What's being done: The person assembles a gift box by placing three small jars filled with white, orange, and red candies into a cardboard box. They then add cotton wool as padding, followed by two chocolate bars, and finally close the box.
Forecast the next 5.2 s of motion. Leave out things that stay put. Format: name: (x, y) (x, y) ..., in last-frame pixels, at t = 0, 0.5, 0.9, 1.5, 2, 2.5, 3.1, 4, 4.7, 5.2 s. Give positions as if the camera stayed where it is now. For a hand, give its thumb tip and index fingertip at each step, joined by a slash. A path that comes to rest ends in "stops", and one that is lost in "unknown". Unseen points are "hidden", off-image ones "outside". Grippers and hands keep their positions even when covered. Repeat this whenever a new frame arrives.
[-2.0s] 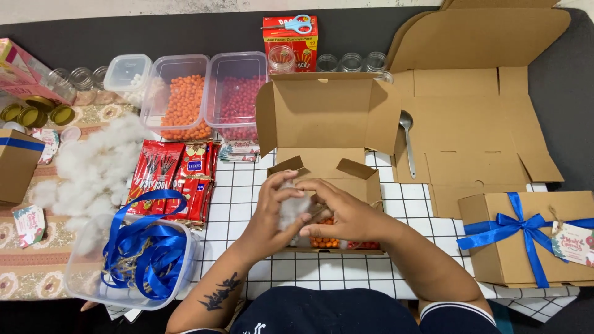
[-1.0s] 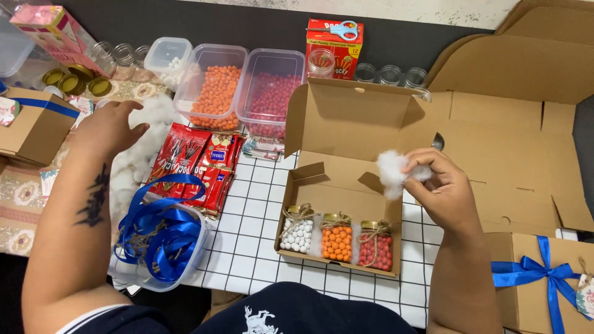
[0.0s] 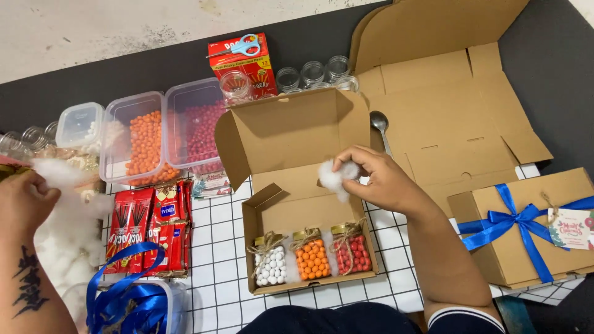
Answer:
large fluffy pile of cotton wool: (67, 218) (58, 218) (67, 230) (75, 232) (75, 235) (69, 232) (72, 232) (75, 224) (60, 246) (66, 244)
small white cotton tuft: hidden hidden hidden hidden hidden hidden hidden hidden (21, 233) (40, 245)
left hand: (48, 191)/(38, 196) (46, 180)/(31, 183) (36, 208)/(51, 195) (44, 226)/(41, 196) (51, 227)/(33, 194) (32, 214)/(19, 197) (68, 204)/(21, 199) (70, 208)/(36, 196) (10, 241)/(19, 233) (37, 255)/(68, 234)
right hand: (346, 181)/(334, 172) (346, 186)/(321, 185) (344, 188)/(324, 186) (345, 189)/(327, 185) (344, 189)/(327, 186) (345, 188)/(329, 185) (344, 189)/(330, 187) stops

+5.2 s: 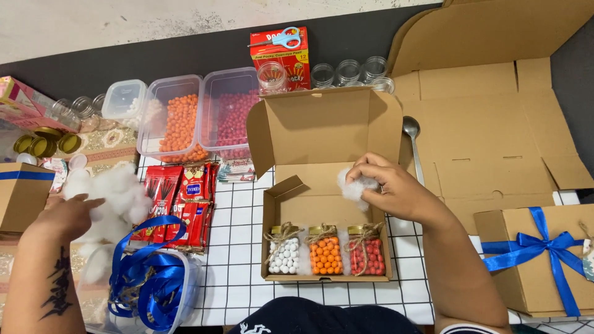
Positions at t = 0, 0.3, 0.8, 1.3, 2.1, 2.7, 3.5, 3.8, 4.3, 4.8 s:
white cotton wad: (355, 186) (353, 187) (352, 186) (353, 186) (347, 192) (342, 201) (341, 202) (347, 193) (357, 186) (352, 187)
large fluffy pile of cotton wool: (107, 204) (106, 202) (103, 199) (91, 206) stops
small white cotton tuft: (79, 205) (86, 212) (73, 214) (57, 217) (260, 217) (330, 194) (304, 212) (298, 204) (175, 215) (180, 217)
left hand: (76, 213)/(103, 198) (88, 221)/(77, 206) (65, 229)/(101, 198) (71, 219)/(69, 209) (258, 225)/(271, 211) (315, 197)/(326, 178) (314, 251)/(321, 143) (269, 212)/(294, 185) (111, 212)/(145, 200) (151, 238)/(152, 209)
right hand: (365, 193)/(350, 188) (365, 193)/(347, 188) (364, 191)/(348, 186) (364, 192)/(349, 186) (351, 191)/(344, 181) (350, 209)/(333, 176) (344, 212)/(330, 192) (348, 203)/(337, 182) (358, 198)/(348, 170) (354, 198)/(345, 174)

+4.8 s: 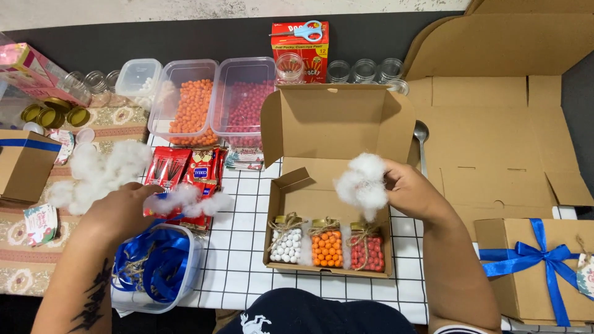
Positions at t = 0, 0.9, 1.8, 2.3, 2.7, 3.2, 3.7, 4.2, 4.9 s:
white cotton wad: (363, 185) (360, 184) (343, 187) (334, 197) (325, 203) stops
small white cotton tuft: (187, 200) (209, 205) hidden hidden hidden hidden hidden hidden hidden
left hand: (158, 218)/(160, 190) (188, 211)/(201, 193) (316, 212)/(320, 162) (319, 202)/(331, 184) (312, 210)/(325, 188) (303, 206)/(316, 199) (304, 201)/(312, 203) (301, 202)/(308, 203) (297, 196)/(307, 196)
right hand: (365, 195)/(357, 171) (363, 193)/(356, 172) (359, 192)/(353, 181) (344, 203)/(335, 176) (340, 210)/(341, 206) (341, 207)/(330, 202) (345, 215)/(335, 208) (339, 214)/(330, 216) (337, 204)/(328, 191)

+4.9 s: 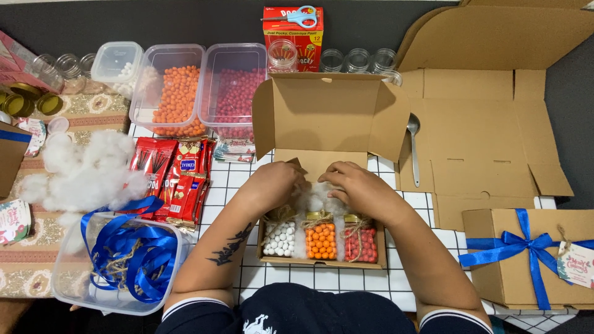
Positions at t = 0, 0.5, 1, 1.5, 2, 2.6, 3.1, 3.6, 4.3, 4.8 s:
left hand: (291, 188)/(302, 189) (306, 196)/(310, 194) (297, 188)/(308, 188) (282, 198)/(295, 193) (289, 190)/(294, 195) (286, 194)/(295, 198) (294, 196)/(302, 202) (287, 183)/(297, 179) (188, 250)/(190, 232) (124, 214)/(126, 203)
right hand: (333, 196)/(324, 183) (348, 197)/(335, 188) (344, 196)/(330, 190) (342, 198)/(329, 190) (324, 206)/(310, 208) (333, 198)/(327, 198) (330, 187)/(318, 189) (357, 164)/(352, 157) (351, 193)/(339, 187) (357, 178)/(359, 171)

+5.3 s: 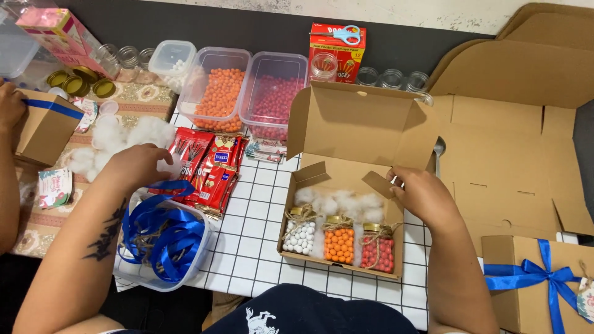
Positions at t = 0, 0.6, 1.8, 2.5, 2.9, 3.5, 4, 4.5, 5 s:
red Pocky packet: hidden hidden (176, 158) (244, 155) (329, 197) (338, 191) (328, 203) (313, 201) (312, 201)
red Pocky packet: hidden hidden (179, 153) (247, 149) (334, 188) (426, 169) (381, 192) (356, 205) (354, 206)
left hand: (172, 176)/(169, 165) (165, 161)/(163, 152) (168, 156)/(162, 146) (231, 163)/(232, 152) (325, 195)/(321, 184) (324, 184)/(330, 182) (318, 197)/(325, 188) (304, 193)/(327, 187) (313, 188)/(329, 191)
right hand: (396, 190)/(393, 183) (395, 193)/(390, 184) (396, 191)/(390, 182) (376, 176)/(378, 157) (361, 192)/(368, 165) (464, 159)/(467, 146) (408, 191)/(399, 178) (383, 200)/(377, 193) (384, 202)/(374, 202)

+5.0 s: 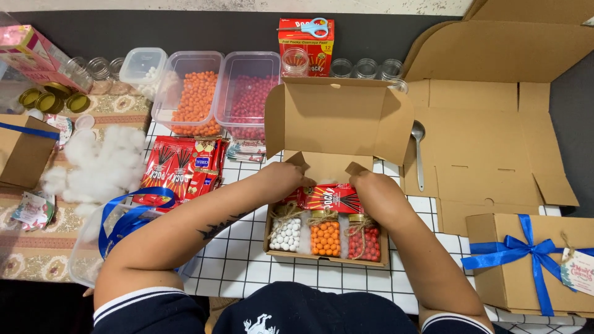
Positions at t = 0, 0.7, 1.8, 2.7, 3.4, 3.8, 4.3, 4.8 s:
red Pocky packet: (164, 168) (164, 168) (170, 163) (217, 139) (324, 194) (320, 197) stops
left hand: (294, 185)/(311, 186) (286, 184)/(305, 180) (185, 169)/(161, 174) (196, 143)/(201, 142) (300, 186)/(311, 179) (291, 192)/(306, 185) (186, 155)/(186, 147) (187, 184)/(166, 170)
right hand: (365, 192)/(356, 193) (346, 202)/(344, 187) (386, 164)/(385, 161) (362, 169)/(363, 148) (349, 182)/(343, 181) (338, 191)/(334, 192) (367, 164)/(361, 160) (385, 154)/(379, 151)

